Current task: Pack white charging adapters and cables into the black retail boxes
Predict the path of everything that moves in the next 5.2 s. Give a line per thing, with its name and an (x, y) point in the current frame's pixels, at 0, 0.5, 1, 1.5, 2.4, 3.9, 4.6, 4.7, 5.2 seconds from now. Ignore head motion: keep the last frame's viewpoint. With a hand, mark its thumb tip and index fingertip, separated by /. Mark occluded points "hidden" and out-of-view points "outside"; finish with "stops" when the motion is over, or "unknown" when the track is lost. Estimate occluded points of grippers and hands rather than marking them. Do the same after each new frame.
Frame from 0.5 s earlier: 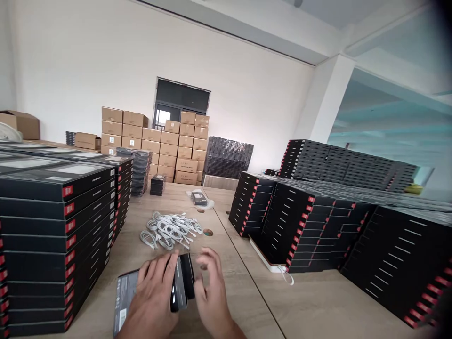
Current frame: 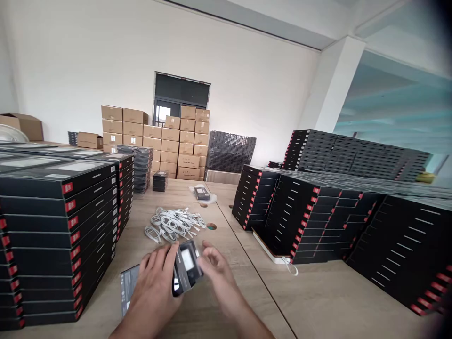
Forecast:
black retail box: (155, 281) (115, 301) (119, 302) stops
clear plastic tray with white adapter: (188, 259) (188, 294) (185, 298) (187, 315) stops
coiled white cable: hidden hidden (188, 236) (182, 274) (192, 272) (192, 270) (192, 271) (190, 270) (192, 282)
left hand: (170, 283)/(178, 244) (164, 281)/(168, 252) (185, 295)/(190, 280) (179, 256)/(189, 268) (189, 266)/(190, 275) (192, 270)/(188, 284) (189, 262)/(187, 283) (188, 262)/(185, 283) (192, 273)/(186, 293)
right hand: (199, 260)/(203, 260) (202, 260)/(203, 267) (184, 224)/(185, 224) (200, 254)/(202, 245) (205, 260)/(200, 250) (214, 247)/(210, 260) (195, 275)/(193, 290) (197, 271)/(193, 287) (202, 261)/(202, 267)

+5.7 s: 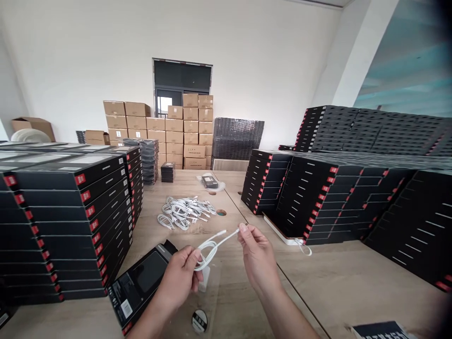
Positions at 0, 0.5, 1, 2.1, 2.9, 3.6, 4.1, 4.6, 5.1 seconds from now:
clear plastic tray with white adapter: (203, 290) (203, 290) (203, 290) (203, 290) (214, 256) (190, 237) (192, 239) (180, 245) (191, 250)
coiled white cable: (206, 254) (204, 254) (207, 254) (222, 258) (233, 251) (200, 249) (202, 254) (192, 259) (202, 268)
left hand: (203, 247)/(201, 263) (209, 255)/(204, 264) (202, 260)/(201, 259) (215, 259)/(217, 268) (202, 268)/(198, 257) (194, 243)/(189, 237) (201, 247)/(197, 243) (189, 245)/(186, 228) (201, 253)/(196, 232)
right hand: (241, 224)/(242, 235) (223, 245)/(213, 244) (222, 243)/(217, 250) (229, 231)/(222, 232) (238, 227)/(229, 225) (219, 237)/(208, 232) (207, 247)/(200, 240) (213, 239)/(209, 232) (217, 236)/(219, 227)

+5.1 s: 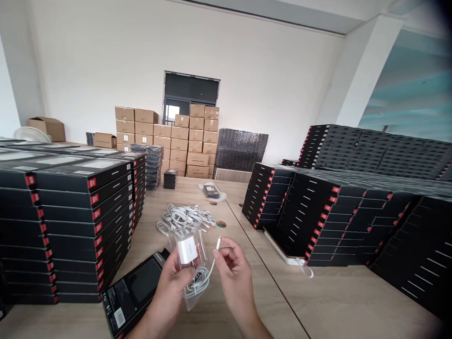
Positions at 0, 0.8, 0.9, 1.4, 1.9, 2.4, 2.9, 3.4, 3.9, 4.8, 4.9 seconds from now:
clear plastic tray with white adapter: (191, 261) (191, 268) (191, 267) (185, 259) (175, 253) (180, 254) (182, 258) (178, 256) (178, 256) (179, 258) (180, 260)
coiled white cable: (198, 281) (194, 295) (194, 293) (193, 279) (185, 269) (190, 269) (191, 277) (189, 272) (188, 271) (187, 276) (187, 280)
left hand: (198, 265)/(195, 242) (201, 275)/(201, 255) (198, 273)/(199, 252) (189, 262)/(186, 233) (184, 253)/(175, 232) (186, 256)/(179, 230) (190, 259)/(186, 240) (188, 255)/(180, 232) (188, 255)/(181, 234) (186, 265)/(184, 245) (185, 265)/(184, 245)
right hand: (215, 248)/(218, 239) (206, 263)/(197, 260) (205, 261)/(196, 255) (206, 258)/(198, 245) (198, 262)/(191, 261) (205, 256)/(197, 254) (203, 252)/(201, 255) (200, 250)/(196, 254) (198, 249)/(198, 253) (196, 253)/(189, 245) (197, 255)/(189, 245)

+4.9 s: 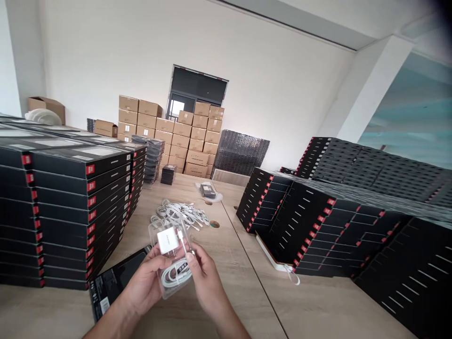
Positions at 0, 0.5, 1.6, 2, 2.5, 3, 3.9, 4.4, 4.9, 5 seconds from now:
black retail box: (120, 283) (120, 283) (120, 283) (120, 283) (120, 283) (120, 283) (147, 271) (152, 265) (163, 268) (165, 267)
clear plastic tray with white adapter: (172, 253) (177, 254) (170, 252) (171, 252) (172, 254) (183, 274) (201, 233) (193, 244) (197, 254) (199, 254)
coiled white cable: (177, 273) (182, 270) (175, 270) (175, 272) (173, 275) (180, 302) (187, 235) (180, 253) (185, 262) (187, 262)
left hand: (176, 259)/(176, 239) (182, 260)/(182, 240) (175, 256)/(176, 237) (172, 262)/(178, 236) (171, 263)/(177, 243) (181, 281)/(194, 263) (166, 274)/(172, 236) (167, 272)/(175, 232) (172, 283)/(185, 236) (177, 284)/(186, 233)
right hand: (188, 250)/(182, 240) (197, 249)/(192, 239) (185, 248)/(183, 233) (189, 260)/(187, 243) (183, 269)/(181, 254) (207, 246)/(203, 232) (222, 240)/(227, 229) (215, 246)/(217, 230) (198, 269)/(195, 254) (200, 265)/(196, 251)

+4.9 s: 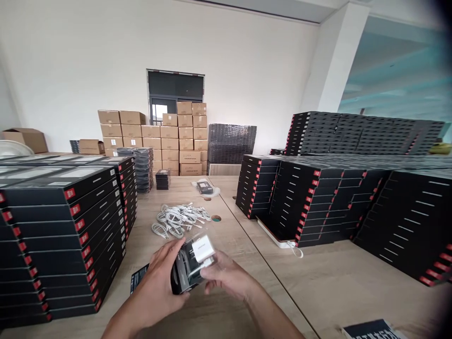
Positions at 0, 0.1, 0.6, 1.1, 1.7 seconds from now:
black retail box: (166, 275) (167, 274) (191, 280) (186, 275) (187, 275)
clear plastic tray with white adapter: (198, 253) (200, 253) (197, 240) (189, 285) (188, 273)
coiled white cable: (189, 264) (190, 263) (208, 253) (196, 289) (199, 272)
left hand: (180, 288)/(185, 238) (185, 287)/(185, 236) (187, 267)/(167, 228) (183, 269)/(186, 251) (173, 256)/(172, 253)
right hand: (201, 268)/(198, 254) (202, 264)/(198, 251) (215, 236)/(205, 233) (211, 239)/(201, 234) (206, 253)/(206, 248)

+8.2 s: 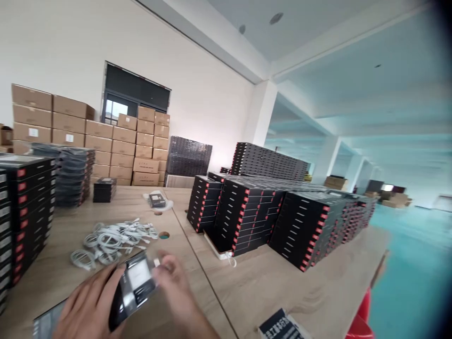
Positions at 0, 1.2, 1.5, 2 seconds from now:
black retail box: (95, 306) outside stops
clear plastic tray with white adapter: (138, 276) (142, 311) (141, 313) hidden
left hand: (117, 303)/(126, 266) (127, 324)/(144, 284) (128, 333)/(147, 288) unknown
right hand: (155, 270)/(162, 269) outside/(149, 338) (159, 321)/(158, 330) (115, 244)/(117, 248)

